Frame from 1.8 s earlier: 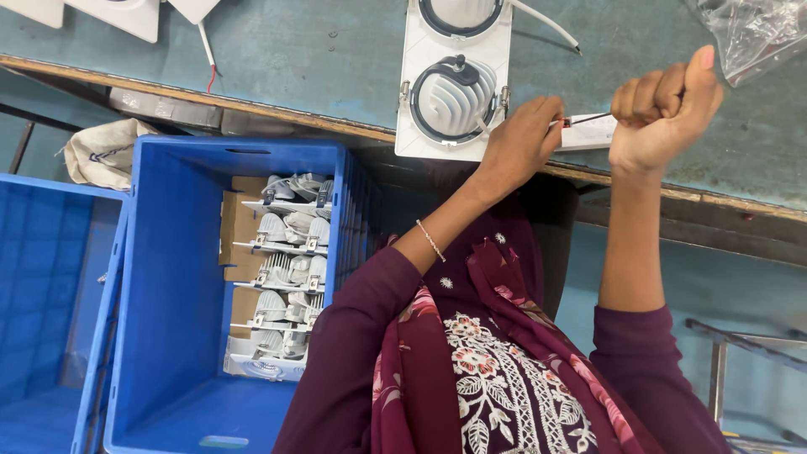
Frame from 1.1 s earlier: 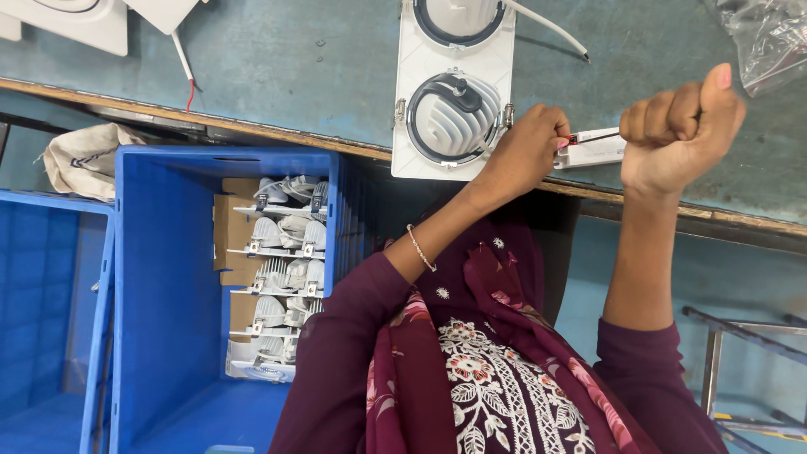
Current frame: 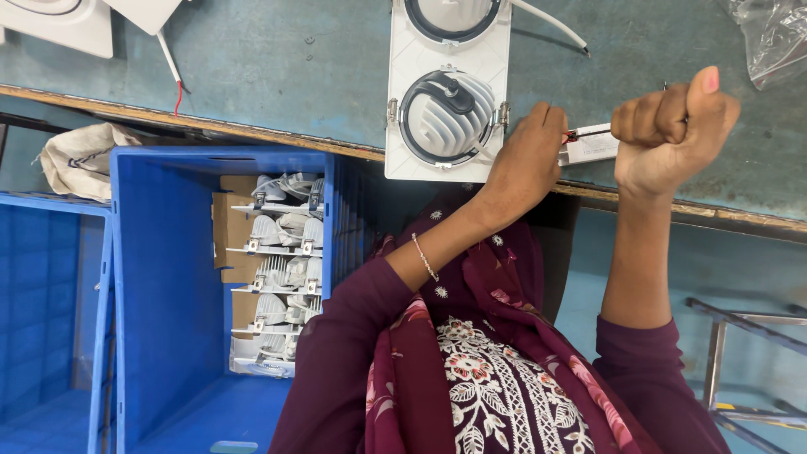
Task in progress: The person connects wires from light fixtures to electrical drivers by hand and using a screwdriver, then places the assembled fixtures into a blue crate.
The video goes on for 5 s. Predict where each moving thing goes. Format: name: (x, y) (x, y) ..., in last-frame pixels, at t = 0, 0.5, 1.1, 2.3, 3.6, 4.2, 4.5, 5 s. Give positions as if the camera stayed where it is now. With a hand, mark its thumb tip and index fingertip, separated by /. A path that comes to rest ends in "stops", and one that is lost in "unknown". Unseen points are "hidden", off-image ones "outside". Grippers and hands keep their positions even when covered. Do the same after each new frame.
left hand: (554, 141)/(559, 130) (553, 145)/(558, 133) (551, 142)/(561, 127) (567, 123)/(568, 128) (567, 135)/(557, 127) (567, 143)/(557, 132) (560, 150)/(559, 138) (550, 152)/(560, 140)
right hand: (719, 79)/(689, 145) (705, 82)/(676, 142) (730, 73)/(693, 141) (699, 78)/(673, 142) (698, 84)/(675, 149) (686, 95)/(670, 155) (685, 99)/(667, 165) (685, 102)/(669, 163)

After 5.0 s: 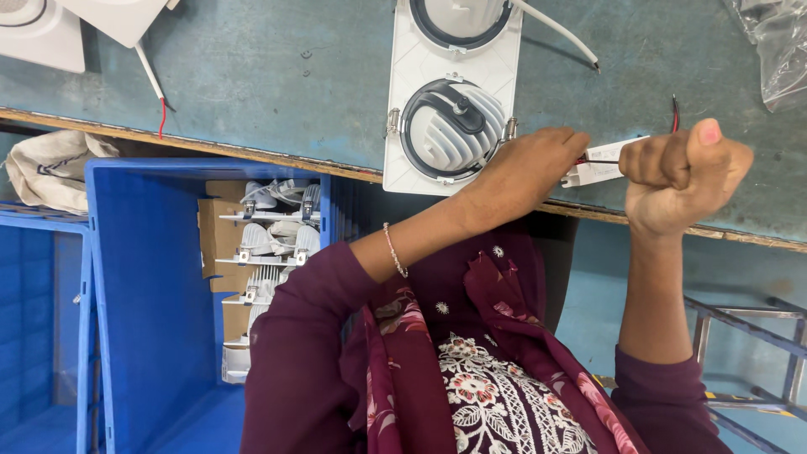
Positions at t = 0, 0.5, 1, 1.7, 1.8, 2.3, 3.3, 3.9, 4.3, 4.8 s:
white twin spotlight fixture: (455, 76) (455, 76) (455, 76) (455, 76) (455, 76) (455, 76) (455, 76) (455, 76) (457, 86) (439, 90)
white LED driver: (603, 163) (603, 158) (600, 159) (600, 157) (601, 157) (612, 156) (638, 147) stops
white LED driver: hidden hidden hidden hidden hidden hidden hidden hidden (707, 58) (640, 69)
red-handled screwdriver: (615, 161) (616, 159) (616, 159) (614, 161) (613, 159) (649, 158) outside outside (737, 124) (698, 111)
left hand: (561, 165)/(572, 152) (572, 168)/(576, 157) (567, 165)/(569, 149) (569, 167)/(574, 157) (570, 165)/(575, 158) (564, 161)/(578, 148) (593, 109)/(597, 93) outside (608, 91)/(600, 64) (597, 99)/(584, 90)
right hand: (720, 129)/(694, 189) (720, 128)/(693, 188) (714, 125)/(692, 181) (721, 128)/(687, 187) (717, 128)/(684, 189) (769, 112)/(730, 173) outside outside (728, 81)/(755, 33) (642, 118)/(657, 85)

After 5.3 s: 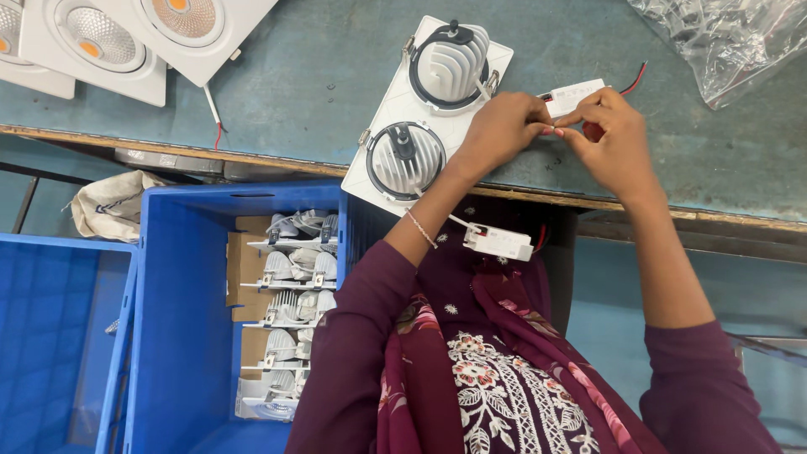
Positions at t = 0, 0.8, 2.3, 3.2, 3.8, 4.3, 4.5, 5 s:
white LED driver: (572, 100) (590, 97) (565, 134) (557, 144) (556, 146) (564, 143) stops
red-handled screwdriver: (593, 131) (601, 133) (625, 121) (567, 127) (558, 130) (575, 126) stops
left hand: (549, 131)/(545, 125) (555, 109)/(552, 112) (530, 130)/(524, 128) (533, 141)/(529, 141) (537, 141)/(533, 142) (542, 138)/(535, 133) stops
right hand: (558, 134)/(564, 121) (575, 112)/(570, 103) (599, 102)/(604, 113) (656, 62)/(625, 128) (630, 68)/(613, 132) (665, 63)/(632, 124) (666, 67)/(633, 127) (657, 64)/(628, 125)

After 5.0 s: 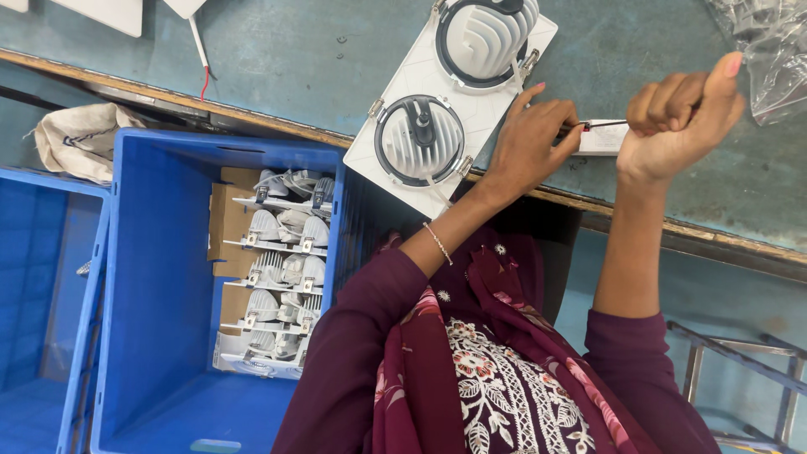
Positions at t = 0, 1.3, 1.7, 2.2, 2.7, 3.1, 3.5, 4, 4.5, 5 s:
white LED driver: (603, 137) (605, 130) (603, 126) (598, 123) (593, 120) (616, 111) (630, 124) (645, 136) stops
red-handled screwdriver: (622, 122) (615, 106) (615, 105) (617, 107) (618, 108) hidden hidden hidden hidden outside
left hand: (581, 130)/(569, 126) (579, 122)/(581, 113) (576, 118)/(585, 103) (567, 100)/(564, 97) (580, 86)/(573, 82) (577, 89)/(576, 80) (598, 104)/(601, 91) (589, 108)/(588, 108) (603, 116)/(602, 111) (601, 118)/(599, 113)
right hand: (747, 72)/(684, 135) (718, 22)/(674, 92) (713, 22)/(672, 90) (726, 27)/(679, 94) (730, 30)/(679, 95) (790, 53)/(736, 108) (605, 144)/(632, 108) (741, 110)/(742, 114) outside (805, 42)/outside

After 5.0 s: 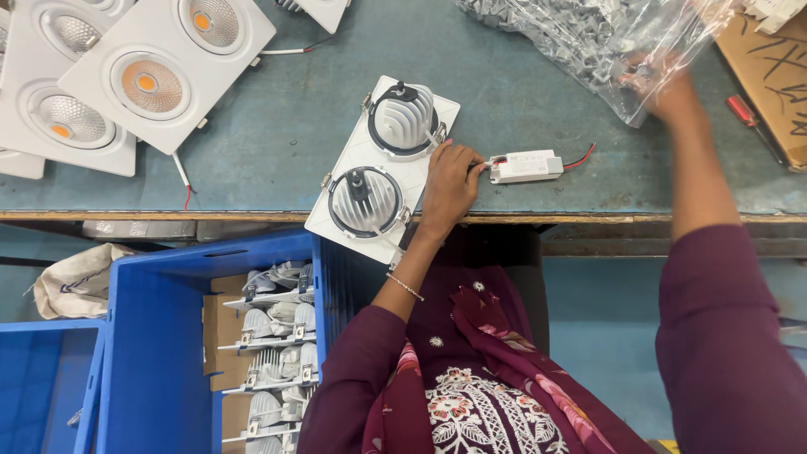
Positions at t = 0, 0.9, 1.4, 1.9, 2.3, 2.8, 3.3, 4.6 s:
white LED driver: (526, 166) (526, 166) (526, 166) (526, 166) (523, 169) (518, 172) (507, 169) (513, 164)
small gray terminal cap: hidden (593, 130) (604, 167) (612, 165) (554, 149) (503, 164) (493, 160) (501, 163)
right hand: (625, 81)/(638, 66) (595, 140)/(598, 118) (604, 159)/(602, 157) (597, 168)/(608, 152) (552, 164)/(550, 139) (501, 176)/(496, 157) (492, 169)/(492, 155) (491, 177)/(502, 161)

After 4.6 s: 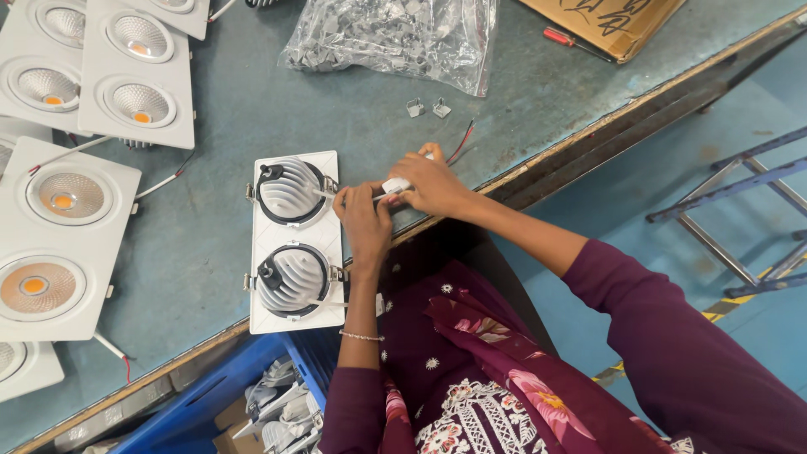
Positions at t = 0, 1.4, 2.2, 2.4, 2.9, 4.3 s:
white LED driver: (380, 304) hidden hidden (374, 279) (404, 220) (418, 186)
white LED driver: (406, 182) (407, 177) (266, 205) (281, 227) (298, 209) (298, 209)
small gray terminal cap: (441, 108) (441, 108) (441, 108) (441, 108) (439, 104) (405, 186)
left hand: (389, 197)/(384, 188) (391, 198)/(383, 189) (368, 319)/(369, 286) (373, 304)/(373, 277) (405, 242)/(386, 218) (396, 201)/(396, 198)
right hand: (393, 203)/(395, 185) (404, 195)/(394, 180) (307, 228)/(297, 230) (317, 219)/(289, 230) (437, 107)/(428, 90) (413, 192)/(394, 181)

